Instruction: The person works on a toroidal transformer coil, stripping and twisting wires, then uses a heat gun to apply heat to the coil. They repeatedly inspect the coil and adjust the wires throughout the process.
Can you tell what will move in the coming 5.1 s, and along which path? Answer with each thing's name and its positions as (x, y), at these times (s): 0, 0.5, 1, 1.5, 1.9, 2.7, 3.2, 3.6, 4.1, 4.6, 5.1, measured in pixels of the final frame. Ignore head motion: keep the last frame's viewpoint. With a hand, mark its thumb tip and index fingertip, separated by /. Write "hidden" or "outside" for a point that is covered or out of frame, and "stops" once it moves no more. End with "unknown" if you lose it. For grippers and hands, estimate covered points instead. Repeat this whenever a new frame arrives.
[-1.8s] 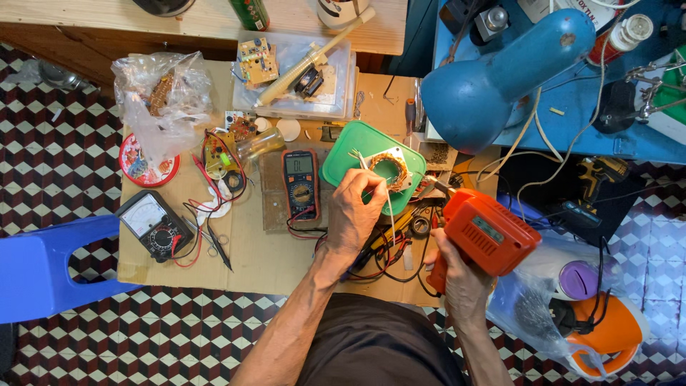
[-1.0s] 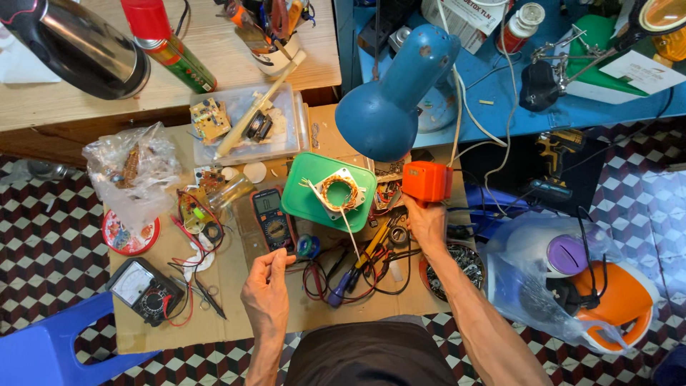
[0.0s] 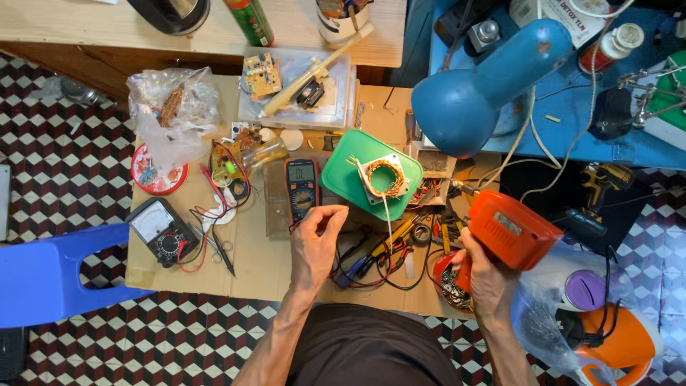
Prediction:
orange soldering gun: (509, 231) (473, 230) (467, 227) (466, 226) (465, 226) (510, 253) (453, 267) (457, 238) stops
left hand: (343, 213)/(342, 211) (378, 186)/(373, 184) (381, 183)/(377, 182) (381, 183)/(377, 183) (380, 182)/(377, 183) (368, 214)/(366, 212) (344, 243)/(336, 230) (375, 218)/(373, 209) (396, 192)/(392, 187) stops
right hand: (465, 235)/(468, 229) (428, 243)/(433, 235) (423, 240)/(427, 235) (422, 238)/(426, 232) (423, 238)/(425, 234) (459, 257)/(467, 243) (468, 288)/(485, 270) (464, 261)/(487, 243) (430, 199)/(427, 188) (420, 188)/(409, 181) (411, 196)/(404, 191)

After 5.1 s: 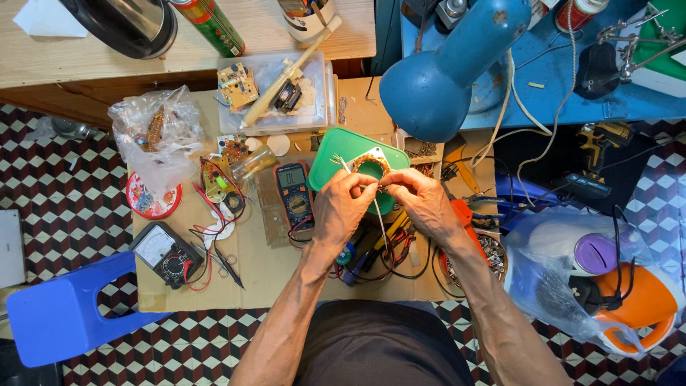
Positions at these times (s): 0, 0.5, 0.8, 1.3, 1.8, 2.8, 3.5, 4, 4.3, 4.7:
short cream insulating sleeve: (536, 85) (536, 85) (536, 85) (536, 85) (527, 84) (395, 175) (389, 179) (385, 180) stops
left hand: (376, 187)/(372, 183) (376, 188)/(377, 176) (378, 189)/(377, 182) (381, 185)/(377, 183) (350, 190)/(349, 173) (375, 186)/(371, 184) (378, 187)/(374, 186) (379, 187)/(374, 184) (371, 191)/(373, 179) (373, 192)/(375, 185)
right hand: (392, 186)/(385, 182) (443, 202)/(438, 192) (449, 227)/(442, 219) (518, 154)/(519, 146) (533, 92)/(539, 87) (403, 177)/(400, 167) (395, 177)/(395, 174) (393, 180)/(393, 173) stops

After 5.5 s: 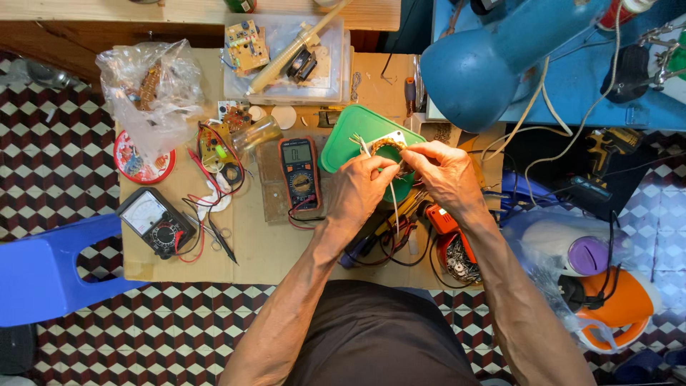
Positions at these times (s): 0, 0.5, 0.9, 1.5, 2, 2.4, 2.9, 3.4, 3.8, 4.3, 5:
left hand: (396, 169)/(392, 164) (390, 167)/(384, 165) (387, 167)/(383, 166) (389, 167)/(384, 168) (391, 171)/(387, 168) (389, 171)/(384, 168) (386, 173)/(380, 170) (384, 173)/(380, 169) (382, 173)/(379, 169) (383, 170)/(380, 166) (384, 167)/(381, 161)
right hand: (408, 156)/(405, 153) (434, 156)/(422, 145) (444, 177)/(437, 172) (419, 184)/(411, 179) (422, 182)/(415, 176) (406, 186)/(405, 177) (401, 184)/(402, 179) (396, 175)/(398, 176) (400, 174)/(396, 175) (421, 182)/(417, 174) (449, 185)/(445, 182)

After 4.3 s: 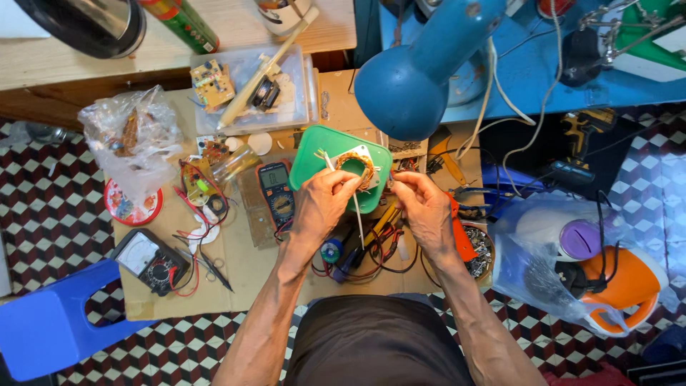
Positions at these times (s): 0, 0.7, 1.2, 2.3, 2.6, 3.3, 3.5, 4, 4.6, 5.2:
thin small sleeve tube: hidden hidden hidden hidden hidden hidden hidden (439, 175) (461, 228) (433, 244)
left hand: (356, 181)/(355, 177) (357, 178)/(355, 172) (334, 217)/(334, 207) (361, 262)/(357, 254) (362, 264)/(358, 258) (366, 276)/(362, 267) (366, 278)/(362, 269) (375, 285)/(374, 275) (452, 236)/(455, 222) (427, 255)/(436, 250)
right hand: (398, 187)/(394, 180) (436, 183)/(433, 181) (424, 172)/(422, 164) (423, 180)/(422, 172) (425, 176)/(422, 175) (422, 172)/(426, 169) (431, 168)/(432, 166) (448, 173)/(441, 177) (472, 230)/(462, 235) (449, 251)/(439, 241)

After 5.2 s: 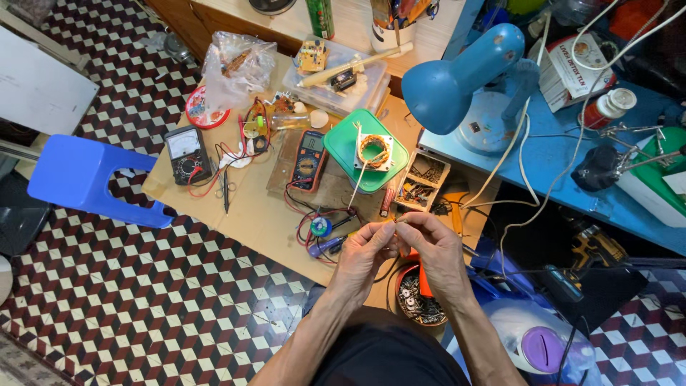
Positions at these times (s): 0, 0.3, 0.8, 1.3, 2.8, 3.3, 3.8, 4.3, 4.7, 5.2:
copper coil in square metal frame: (373, 151) (373, 151) (360, 143) (360, 142) (362, 144) (362, 145) (361, 144) (362, 144) stops
thin small sleeve tube: (394, 221) (392, 183) (370, 156) (369, 154) (369, 156) (368, 156) (364, 155) hidden hidden hidden
left hand: (386, 226)/(395, 230) (352, 180)/(350, 171) (357, 164)/(356, 144) (359, 165)/(357, 151) stops
right hand: (403, 228)/(400, 222) (401, 179)/(398, 181) (385, 149)/(383, 151) (383, 149)/(381, 150) (383, 145)/(380, 147) (379, 147)/(376, 148) (372, 151)/(373, 149) (369, 160)/(372, 159) (362, 161)/(367, 160) (374, 162)/(371, 167)

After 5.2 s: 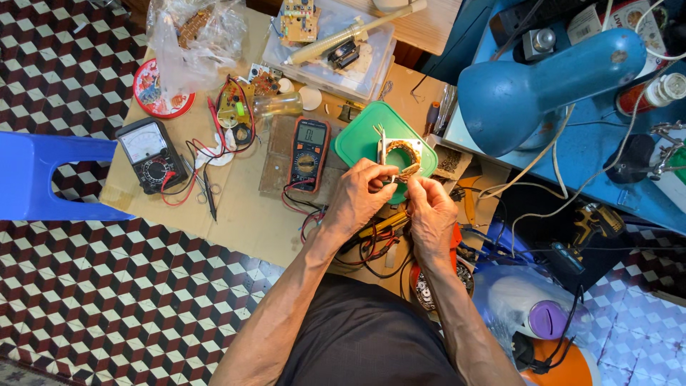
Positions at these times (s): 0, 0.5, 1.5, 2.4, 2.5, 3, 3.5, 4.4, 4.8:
left hand: (394, 186)/(396, 168) (397, 187)/(399, 168) (341, 222)/(337, 211) (366, 235)/(365, 225) (364, 234)/(364, 225) (356, 235)/(353, 225) (351, 233)/(348, 223) (419, 246)/(421, 225) (407, 241)/(405, 234)
right hand: (413, 182)/(408, 185) (422, 184)/(413, 187) (432, 210)/(431, 201) (430, 210)/(432, 201) (440, 205)/(439, 200) (435, 191)/(437, 194) (446, 193)/(443, 194) (438, 248)/(425, 243) (426, 242)/(421, 232)

